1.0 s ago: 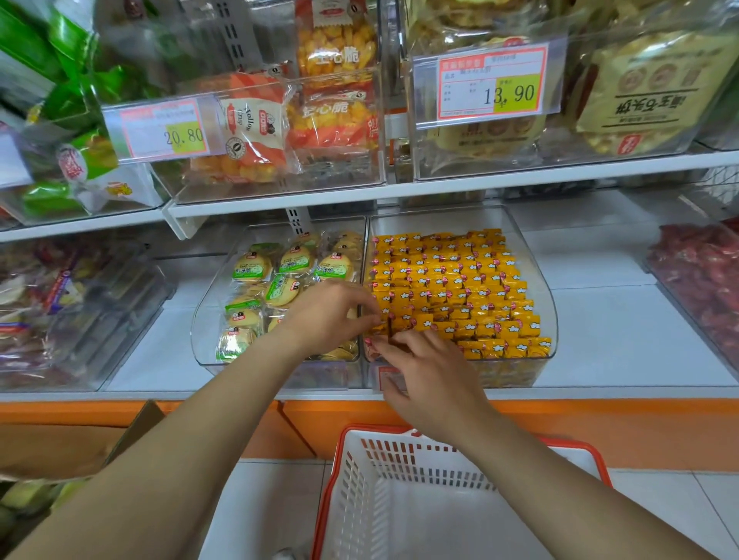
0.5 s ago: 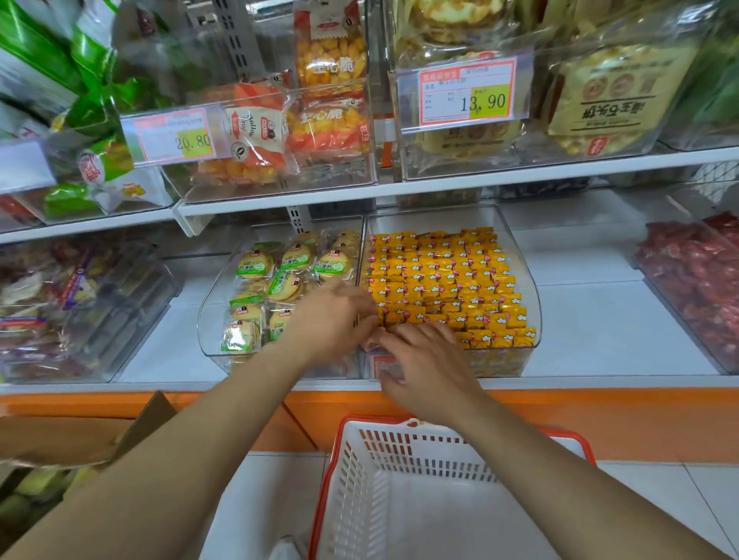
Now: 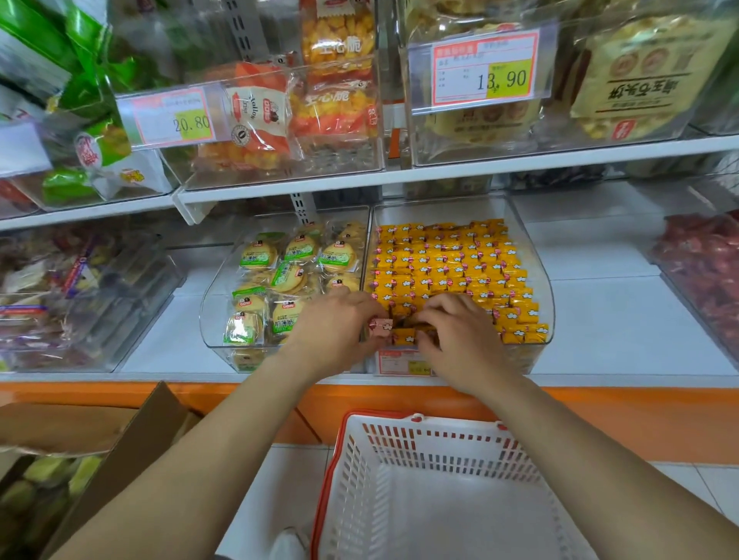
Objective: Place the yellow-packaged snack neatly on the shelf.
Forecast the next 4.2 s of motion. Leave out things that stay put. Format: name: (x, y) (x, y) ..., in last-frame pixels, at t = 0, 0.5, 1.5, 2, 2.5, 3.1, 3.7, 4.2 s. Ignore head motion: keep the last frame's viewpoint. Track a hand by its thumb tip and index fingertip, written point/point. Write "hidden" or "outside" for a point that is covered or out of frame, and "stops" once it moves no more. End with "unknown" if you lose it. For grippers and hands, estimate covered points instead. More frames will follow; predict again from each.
left hand: (390, 336)/(389, 309) (386, 338)/(391, 307) (393, 326)/(385, 307) (386, 330)/(386, 305) (381, 336)/(382, 319) (384, 332)/(378, 304) (377, 330)/(385, 331) (373, 342)/(382, 333)
right hand: (417, 331)/(413, 319) (418, 333)/(416, 321) (403, 333)/(391, 324) (401, 309)/(405, 307) (401, 324)/(399, 324) (377, 287)/(378, 296) (371, 298)/(374, 304) (370, 309)/(370, 311)

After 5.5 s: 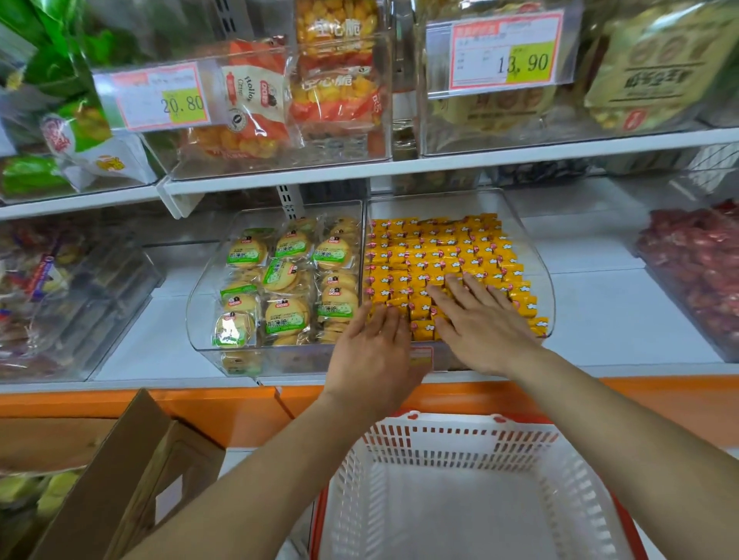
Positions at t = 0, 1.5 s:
left hand: (429, 359)/(402, 309) (442, 305)/(435, 274)
right hand: (435, 315)/(429, 279) (455, 301)/(458, 268)

